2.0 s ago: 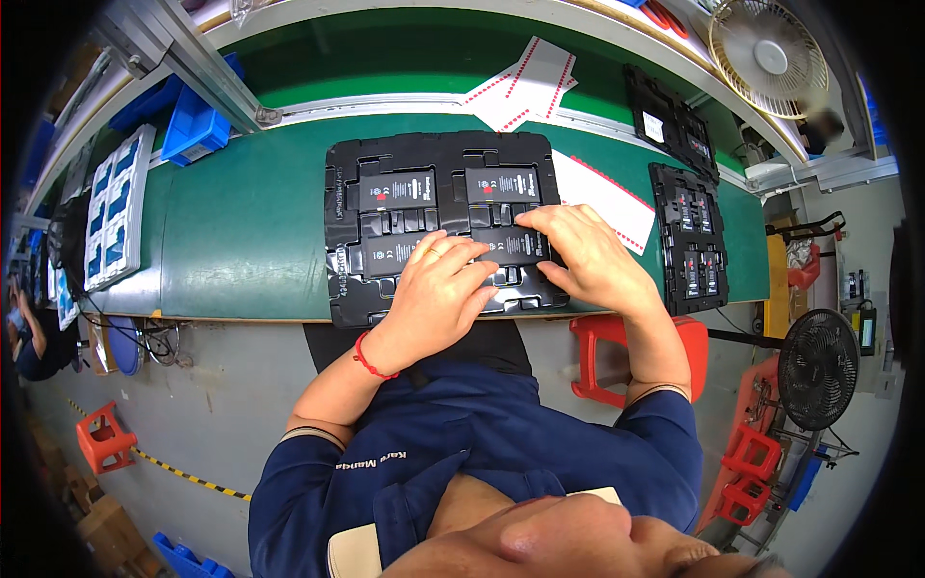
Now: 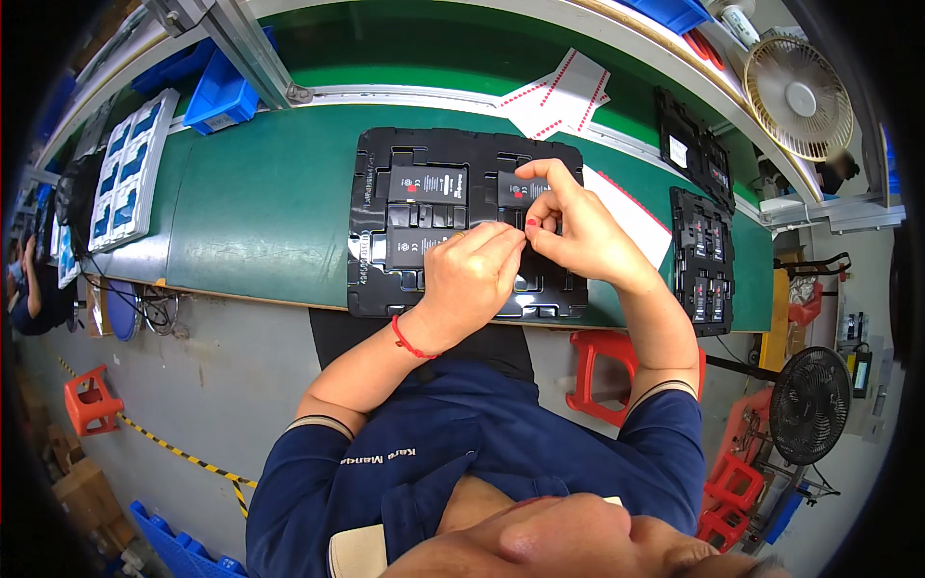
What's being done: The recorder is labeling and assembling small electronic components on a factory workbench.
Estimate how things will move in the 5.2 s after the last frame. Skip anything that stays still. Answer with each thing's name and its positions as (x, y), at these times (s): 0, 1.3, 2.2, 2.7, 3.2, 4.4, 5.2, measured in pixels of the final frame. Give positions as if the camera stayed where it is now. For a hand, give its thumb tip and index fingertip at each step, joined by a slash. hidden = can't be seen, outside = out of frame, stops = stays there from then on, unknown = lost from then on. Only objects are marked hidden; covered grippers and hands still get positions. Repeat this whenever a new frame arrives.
black phone battery: (422, 249) (422, 249) (422, 249) (422, 249) (425, 243) (431, 229) (432, 233)
left hand: (515, 244)/(518, 235) (513, 251)/(517, 240) (472, 254)/(467, 250) (393, 266)/(407, 244) (399, 261)/(406, 245) (406, 229)/(405, 221) (409, 233)/(407, 227)
right hand: (535, 235)/(521, 176) (527, 250)/(519, 227) (598, 180)/(599, 175) (608, 184)/(610, 179) (472, 270)/(426, 216) (420, 208)/(417, 193) (427, 221)/(417, 194)

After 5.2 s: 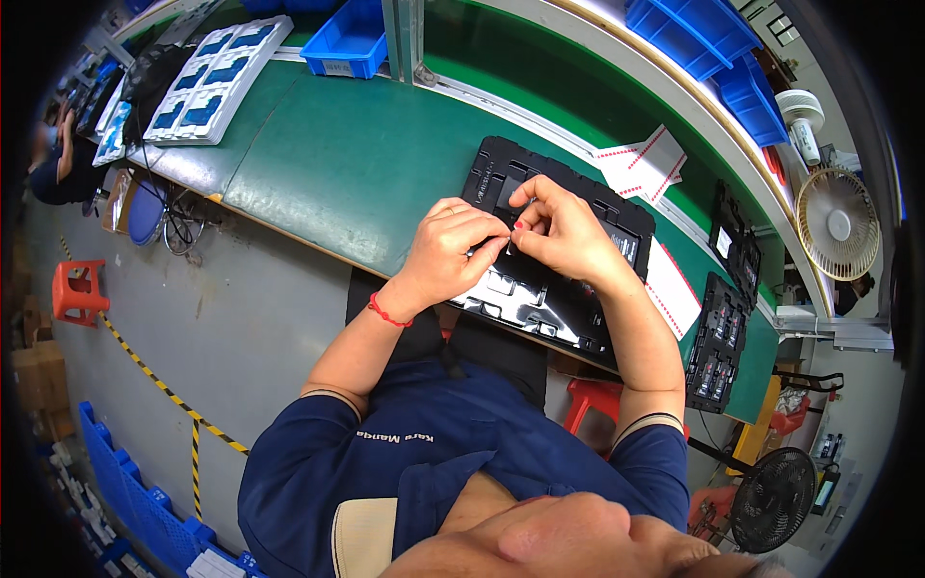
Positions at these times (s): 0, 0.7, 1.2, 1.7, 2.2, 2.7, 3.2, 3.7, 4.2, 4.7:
black plastic battery tray: (554, 250) (554, 250) (554, 250) (550, 251) (619, 251) (706, 352) (704, 348) (742, 337) stops
black phone battery: (517, 247) (508, 248) (704, 376) stops
small red sticker: (519, 225) (503, 239) (492, 249) (492, 249) (492, 249) hidden hidden hidden hidden hidden
left hand: (501, 239)/(502, 234) (498, 242)/(500, 235) (479, 264)/(485, 239) (444, 242)/(439, 202) (456, 219)/(467, 181) (507, 229)/(512, 226) (376, 305)/(381, 305) (336, 333)/(346, 325) (343, 306)/(356, 303) (339, 337)/(355, 336)
right hand: (520, 236)/(517, 208) (513, 247)/(519, 243) (639, 262)/(658, 248) (621, 274)/(633, 271) (669, 279)/(680, 258) (707, 400)/(714, 411) (690, 397)/(691, 411) (583, 409)/(575, 403) (524, 384)/(529, 378) (595, 378)/(596, 378)

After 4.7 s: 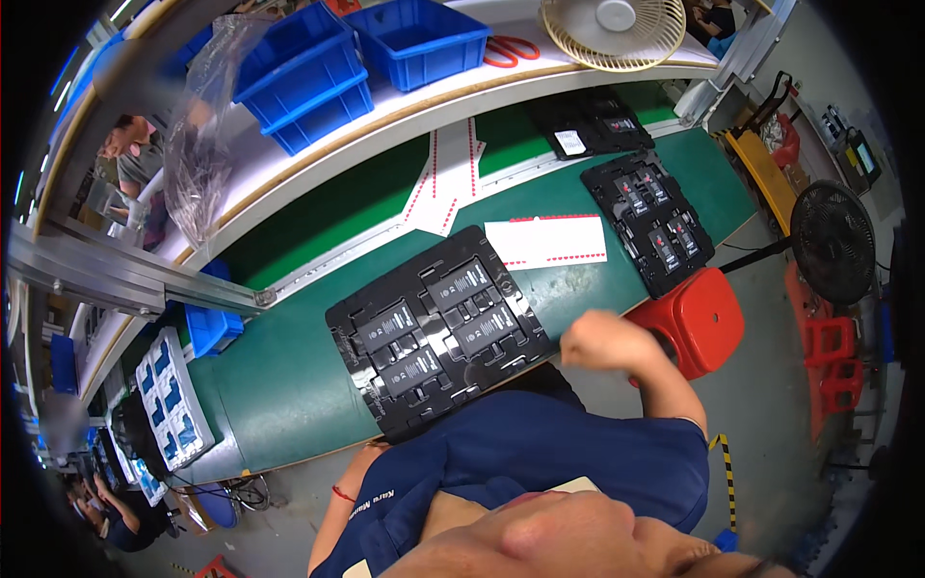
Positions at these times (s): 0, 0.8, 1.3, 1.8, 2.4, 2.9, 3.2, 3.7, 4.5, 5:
black phone battery: (458, 286) (458, 286) (458, 286) hidden hidden (449, 289) (445, 290) (439, 293) stops
left hand: (385, 488)/(394, 479) (452, 298)/(440, 261) (463, 331)/(444, 276) (453, 325)/(451, 300) (456, 318)/(450, 297) (443, 312)/(432, 303) (434, 303)/(427, 296) stops
right hand: (568, 360)/(571, 358) (521, 232)/(517, 223) (528, 256)/(529, 253) (474, 241)/(474, 239) (464, 249)/(464, 225) (462, 251)/(463, 234) (462, 253)/(463, 236) (459, 266)/(462, 250) stops

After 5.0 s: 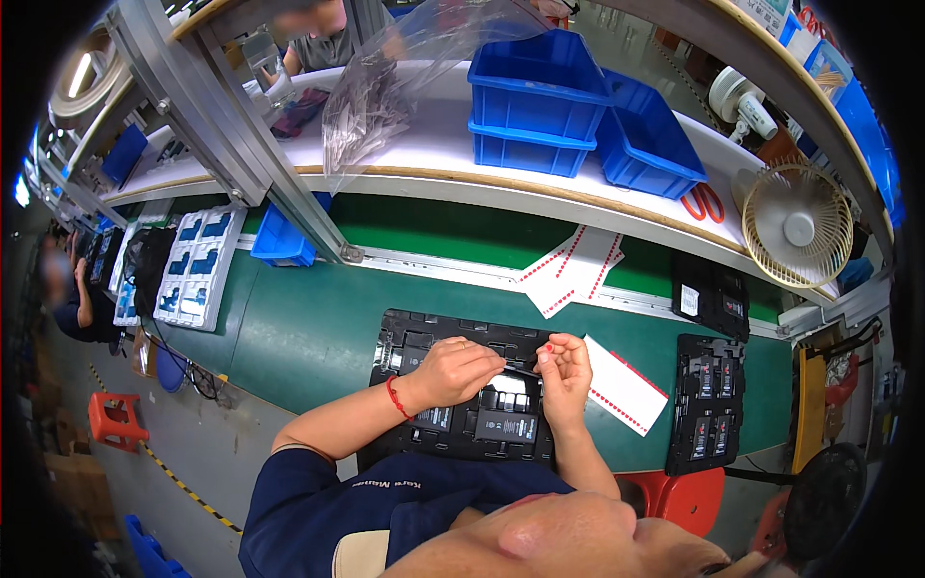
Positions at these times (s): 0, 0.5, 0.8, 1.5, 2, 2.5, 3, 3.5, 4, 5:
small red sticker: (548, 348) (548, 349) (552, 341) (519, 353) (520, 351) (519, 354) (514, 351) hidden hidden hidden
left hand: (499, 369)/(500, 363) (500, 370)/(500, 365) (501, 369)/(502, 361) (502, 369)/(501, 364) (501, 365)/(501, 361) (501, 368)/(502, 363) (501, 366)/(502, 360) (496, 366)/(501, 360) (484, 367)/(487, 362) (495, 388)/(499, 379)
right hand: (540, 352)/(551, 338) (540, 351)/(551, 338) (545, 345)/(554, 327) (516, 359)/(518, 326) (518, 356)/(520, 323) (519, 362)/(521, 326) (518, 364)/(521, 357) (516, 366)/(520, 364) (497, 370)/(500, 364) (533, 380)/(543, 364)

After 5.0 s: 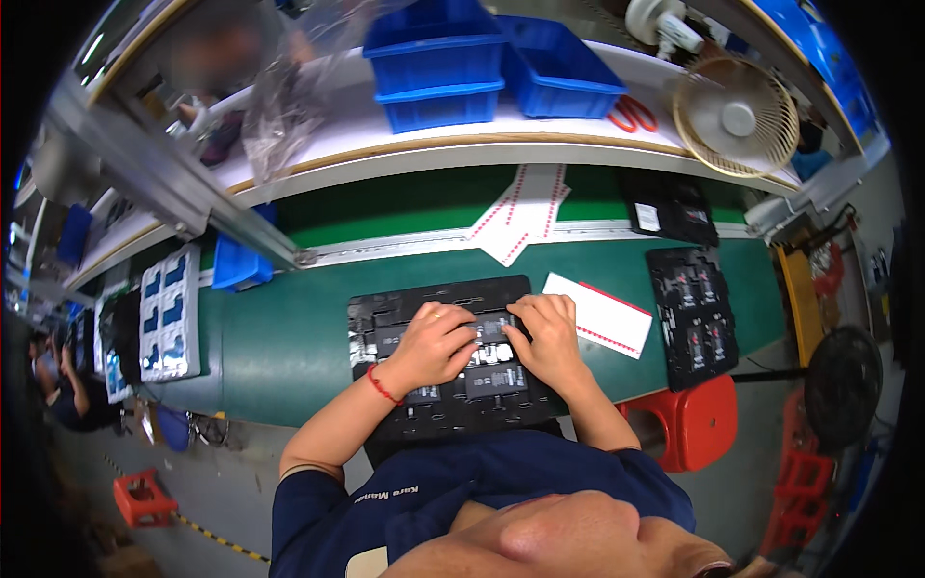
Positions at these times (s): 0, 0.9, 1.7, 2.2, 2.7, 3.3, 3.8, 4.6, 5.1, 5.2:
left hand: (473, 347)/(474, 337) (474, 348)/(472, 338) (466, 350)/(468, 340) (460, 345)/(466, 339) (454, 345)/(466, 339) (457, 341)/(467, 338) (458, 344)/(469, 338) (402, 290)/(394, 265) (436, 367)/(435, 355) (482, 398)/(484, 385)
right hand: (508, 330)/(513, 311) (505, 329)/(507, 315) (500, 336)/(503, 324) (500, 336)/(503, 324) (501, 336)/(503, 325) (501, 334)/(504, 322) (505, 333)/(508, 323) (578, 293)/(579, 283) (572, 295)/(574, 292) (575, 305)/(574, 301)

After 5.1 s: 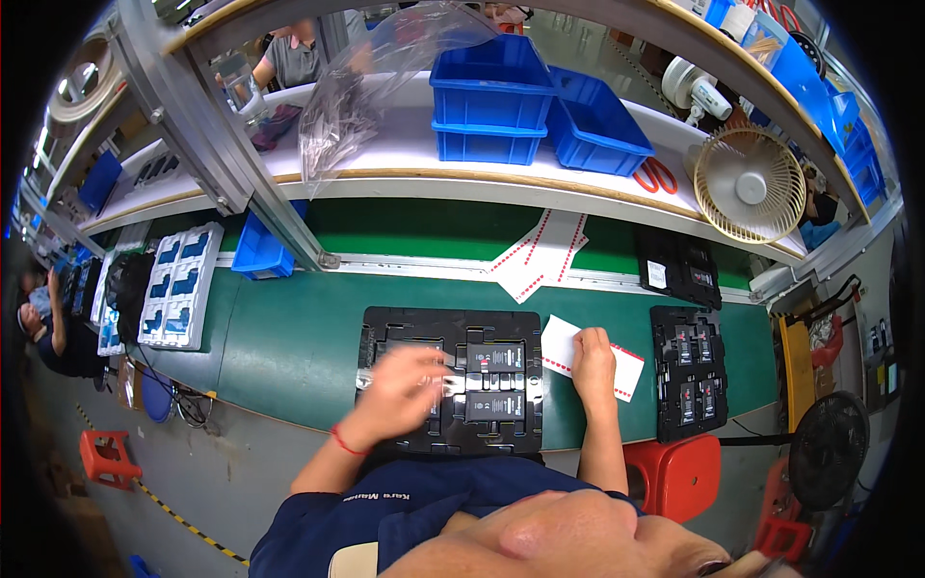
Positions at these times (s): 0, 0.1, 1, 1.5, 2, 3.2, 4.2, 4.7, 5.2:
small red sticker: hidden hidden hidden hidden (532, 358) (516, 366) (493, 384) stops
left hand: (441, 386)/(443, 374) (479, 424)/(483, 411) (479, 420)/(483, 403) (479, 424)/(484, 411) (481, 403)/(482, 394) stops
right hand: (578, 342)/(580, 338) (579, 350)/(579, 346) (516, 418)/(477, 398) (522, 420)/(485, 390) (531, 371)/(526, 317) (514, 374)/(496, 332) (492, 395)/(470, 358) (498, 385)/(482, 346) (501, 403)/(502, 397)

